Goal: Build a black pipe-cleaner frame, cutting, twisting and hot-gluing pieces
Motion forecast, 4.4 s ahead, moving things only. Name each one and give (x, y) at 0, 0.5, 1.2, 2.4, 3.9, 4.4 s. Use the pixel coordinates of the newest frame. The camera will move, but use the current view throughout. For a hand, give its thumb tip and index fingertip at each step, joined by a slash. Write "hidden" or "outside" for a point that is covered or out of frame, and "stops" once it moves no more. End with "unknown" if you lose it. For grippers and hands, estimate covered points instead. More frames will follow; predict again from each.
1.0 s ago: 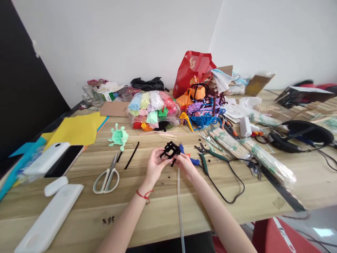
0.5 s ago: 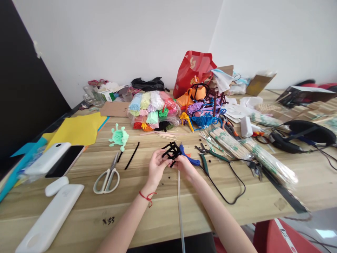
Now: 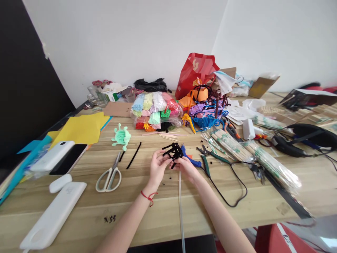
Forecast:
black pipe-cleaner frame: (174, 152) (174, 151) (173, 151) (174, 150) (168, 151) (162, 148)
left hand: (172, 159)/(164, 152) (172, 160)/(165, 152) (170, 159)/(163, 152) (170, 160)/(168, 158) (163, 154)/(163, 153) (157, 151)/(158, 151)

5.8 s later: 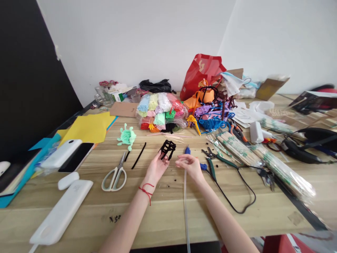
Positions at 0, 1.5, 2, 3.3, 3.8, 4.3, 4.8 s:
right hand: (177, 163)/(179, 158) (179, 159)/(181, 159) (178, 160)/(176, 158) (176, 162)/(176, 163) (176, 162)/(176, 158) (178, 161)/(175, 160) (177, 163)/(173, 164)

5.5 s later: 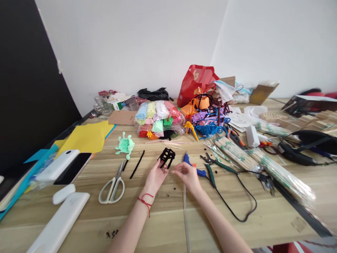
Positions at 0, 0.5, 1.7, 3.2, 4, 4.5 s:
black pipe-cleaner frame: (167, 156) (167, 156) (168, 156) (168, 155) (176, 159) (179, 162)
left hand: (161, 160)/(162, 160) (161, 160)/(162, 160) (162, 160)/(163, 161) (163, 160)/(164, 160) (171, 165)/(172, 164) (174, 167)/(174, 165)
right hand: (173, 172)/(175, 170) (177, 168)/(175, 166) (176, 170)/(173, 170) (178, 166)/(175, 167) (179, 165)/(178, 165) (179, 169)/(177, 167)

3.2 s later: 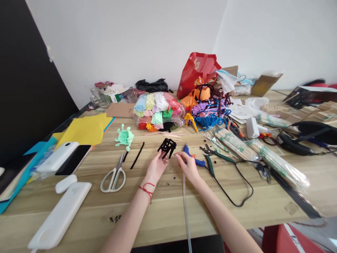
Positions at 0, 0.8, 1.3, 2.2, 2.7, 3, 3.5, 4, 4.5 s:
black pipe-cleaner frame: (167, 147) (176, 150) (178, 153) (176, 150) (174, 150) (177, 150) stops
left hand: (162, 151)/(163, 151) (170, 156)/(171, 155) (174, 158)/(173, 156) (179, 162)/(177, 155) (175, 158)/(174, 157) (177, 160)/(177, 155) (172, 156)/(172, 156) stops

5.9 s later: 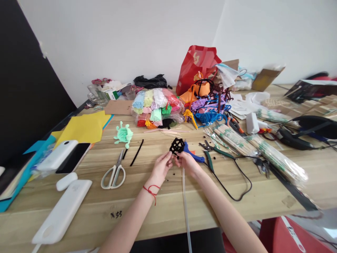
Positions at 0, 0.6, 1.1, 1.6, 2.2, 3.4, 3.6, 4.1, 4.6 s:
black pipe-cleaner frame: (177, 146) (160, 140) (159, 139) (163, 141) (164, 141) (161, 140) (159, 140) (156, 137) (170, 142)
blue hot glue gun: (190, 153) (186, 152) (185, 153) (181, 156) (180, 157) (179, 157) (181, 157) (188, 151) (194, 157)
left hand: (173, 154)/(172, 156) (158, 149)/(159, 151) (157, 148)/(159, 150) (161, 149)/(162, 151) (161, 149)/(162, 151) (159, 148)/(160, 151) (157, 148)/(158, 150) (154, 146)/(155, 149) (166, 149)/(164, 152)
right hand: (176, 154)/(176, 157) (193, 160)/(185, 146) (183, 152)/(180, 144) (177, 155)/(174, 150) (178, 154)/(174, 148) (174, 159)/(172, 150) (177, 160)/(175, 150) (194, 159)/(184, 145) (180, 154)/(177, 151)

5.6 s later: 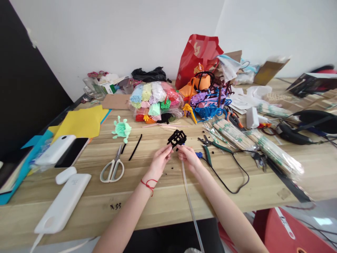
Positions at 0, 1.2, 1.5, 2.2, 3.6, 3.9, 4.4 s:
right hand: (178, 146)/(183, 151) (178, 149)/(183, 150) (178, 149)/(183, 151) (174, 152)/(178, 153) (172, 153)/(176, 155) (174, 151)/(178, 152) (175, 151)/(177, 152)

